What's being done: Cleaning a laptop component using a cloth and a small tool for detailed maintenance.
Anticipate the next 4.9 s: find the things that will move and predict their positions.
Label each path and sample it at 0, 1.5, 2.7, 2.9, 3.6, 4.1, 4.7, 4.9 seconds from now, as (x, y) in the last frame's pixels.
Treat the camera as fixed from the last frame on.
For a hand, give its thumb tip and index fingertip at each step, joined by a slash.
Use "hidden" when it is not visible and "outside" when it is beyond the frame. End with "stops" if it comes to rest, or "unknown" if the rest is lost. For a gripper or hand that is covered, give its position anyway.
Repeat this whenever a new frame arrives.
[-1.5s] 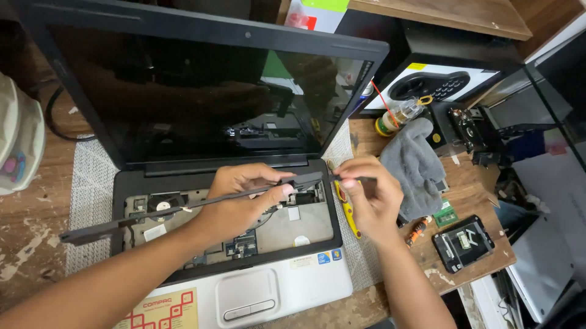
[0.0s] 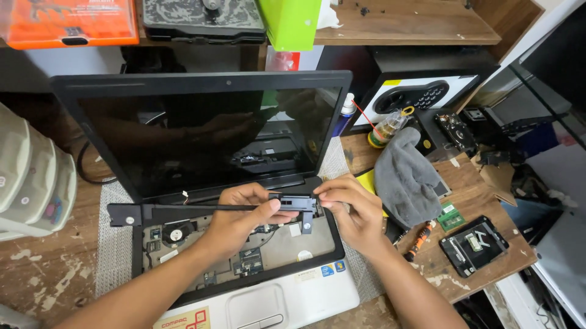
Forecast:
long black laptop speaker bar: (212, 207) (203, 216) (202, 237) (203, 238) (231, 264) (238, 268) (224, 258) (207, 248)
small black cleaning brush: (320, 196) (279, 211) (307, 206) (295, 207) (322, 196) (334, 195) (330, 195) (328, 194)
left hand: (280, 204)/(280, 205) (289, 218)/(286, 219) (283, 208)/(279, 204) (280, 206)/(277, 203) (279, 224)/(273, 217) (282, 229)/(279, 229) (281, 225)/(285, 224) (288, 226)/(283, 202)
right hand: (322, 197)/(319, 200) (289, 217)/(286, 214) (307, 203)/(305, 201) (299, 205)/(296, 206) (311, 196)/(310, 190) (324, 201)/(318, 190) (321, 201)/(316, 197) (318, 198)/(316, 196)

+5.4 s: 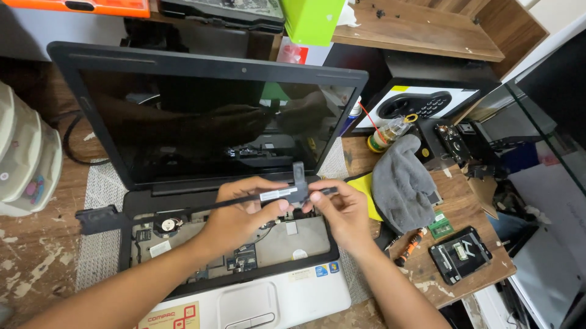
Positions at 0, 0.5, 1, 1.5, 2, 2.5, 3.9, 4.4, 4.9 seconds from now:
long black laptop speaker bar: (197, 209) (187, 224) (186, 227) (200, 204) (207, 199) (204, 205) (192, 204) (183, 216) (186, 208)
small black cleaning brush: (325, 192) (310, 198) (311, 199) (312, 207) (322, 203) (331, 199) (323, 193) (319, 199) (311, 207)
left hand: (289, 207)/(289, 186) (286, 208)/(287, 193) (285, 210)/(288, 197) (289, 227)/(292, 219) (291, 231)/(294, 227) (290, 223)/(294, 216) (283, 215)/(286, 208) (284, 217)/(298, 195) (282, 222)/(294, 215)
right hand: (310, 196)/(309, 188) (309, 196)/(312, 194) (312, 194)/(309, 195) (313, 202)/(308, 198) (325, 188)/(319, 182) (317, 205)/(312, 200) (314, 200)/(314, 178) (316, 204)/(319, 192) (309, 209)/(308, 206)

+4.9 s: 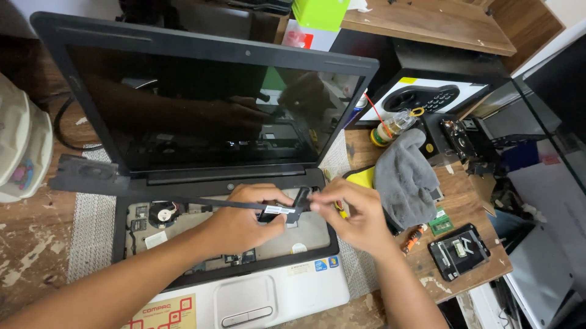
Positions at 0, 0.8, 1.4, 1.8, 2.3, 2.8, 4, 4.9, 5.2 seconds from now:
long black laptop speaker bar: (183, 199) (215, 178) (252, 196) (262, 198) (238, 267) (184, 294) (197, 290) (193, 286) (188, 284)
small black cleaning brush: (314, 201) (308, 189) (346, 164) (349, 169) (322, 178) (292, 170) (279, 220) (291, 203) (280, 210)
left hand: (283, 216)/(295, 209) (284, 228)/(280, 222) (256, 229)/(258, 196) (215, 197)/(236, 190) (211, 189)/(230, 211) (232, 223)/(240, 242) (243, 236)/(247, 256) (237, 225)/(255, 232) (237, 219)/(249, 239)
right hand: (311, 204)/(311, 201) (308, 197)/(289, 208) (344, 172)/(325, 185) (349, 176)/(332, 189) (321, 179)/(318, 168) (291, 173)/(294, 160) (271, 220)/(275, 219) (281, 201)/(290, 206) (273, 208)/(281, 211)

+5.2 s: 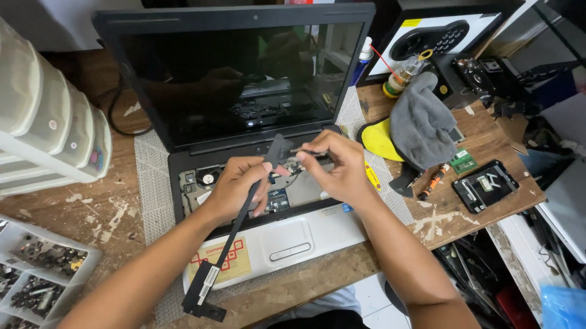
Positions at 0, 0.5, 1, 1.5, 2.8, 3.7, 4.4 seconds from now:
small black cleaning brush: (305, 152) (327, 138) (312, 155) (287, 171) (316, 138) (313, 142) (307, 140)
left hand: (270, 165)/(282, 181) (275, 169)/(275, 193) (270, 166)/(267, 191) (270, 163)/(278, 182) (276, 181)/(281, 196) (276, 180)/(282, 195) (279, 177)/(282, 194)
right hand: (299, 151)/(306, 151) (320, 137)/(325, 135) (302, 152)/(302, 151) (290, 172)/(291, 175) (310, 136)/(315, 134) (309, 148)/(303, 139) (303, 140)/(301, 138)

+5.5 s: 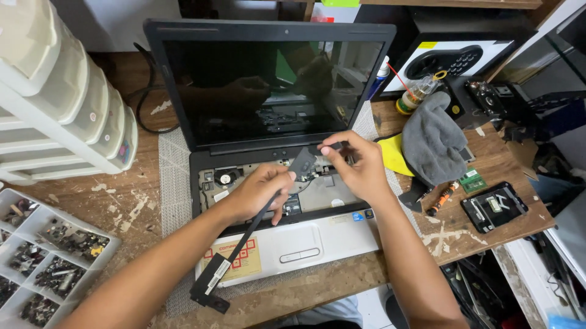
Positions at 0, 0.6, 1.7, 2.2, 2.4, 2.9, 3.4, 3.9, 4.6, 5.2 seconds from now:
long black laptop speaker bar: (254, 225) (260, 224) (279, 221) (284, 219) (280, 221) (271, 220) (263, 221) (258, 218) stops
small black cleaning brush: (331, 147) (313, 161) (318, 164) (315, 162) (305, 164) (318, 167) (312, 166) (311, 165) (301, 167) (295, 162)
left hand: (296, 178)/(287, 195) (289, 165)/(284, 184) (299, 183)/(309, 187) (301, 178)/(304, 162) (305, 182)/(305, 159) (296, 179)/(295, 157) (295, 177)/(295, 158) (294, 179)/(298, 159) (291, 175)/(294, 156) (290, 168)/(291, 152)
right hand: (322, 149)/(322, 143) (309, 162)/(299, 155) (312, 166)/(305, 163) (317, 157)/(324, 142) (306, 168)/(309, 166) (313, 169)/(317, 169) (310, 170)/(312, 169) (309, 169)/(312, 168) (306, 173)/(311, 175) (303, 166)/(304, 170)

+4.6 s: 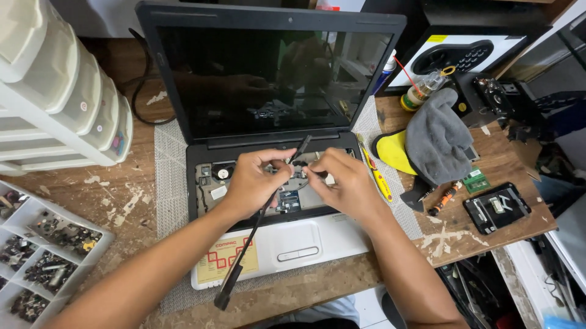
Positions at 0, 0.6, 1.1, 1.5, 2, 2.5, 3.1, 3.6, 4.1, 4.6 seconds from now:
long black laptop speaker bar: (261, 216) (256, 215) (259, 214) (260, 194) (256, 180) (254, 191) (300, 153) (333, 134) (346, 134) (344, 130)
left hand: (290, 172)/(294, 152) (290, 165)/(291, 148) (290, 169)/(295, 152) (271, 144)/(267, 128) (251, 132)/(240, 119) (274, 146)/(260, 125) (258, 130)/(288, 147) (231, 126)/(281, 143) (239, 144)/(286, 155) (277, 151)/(284, 160)
right hand: (306, 170)/(311, 173) (303, 163)/(304, 167) (301, 163)/(305, 166) (302, 166)/(297, 168) (289, 219)/(255, 232) (285, 220)/(244, 220) (307, 193)/(276, 166) (332, 158)/(325, 121) (330, 161)/(323, 124) (325, 164)/(315, 125)

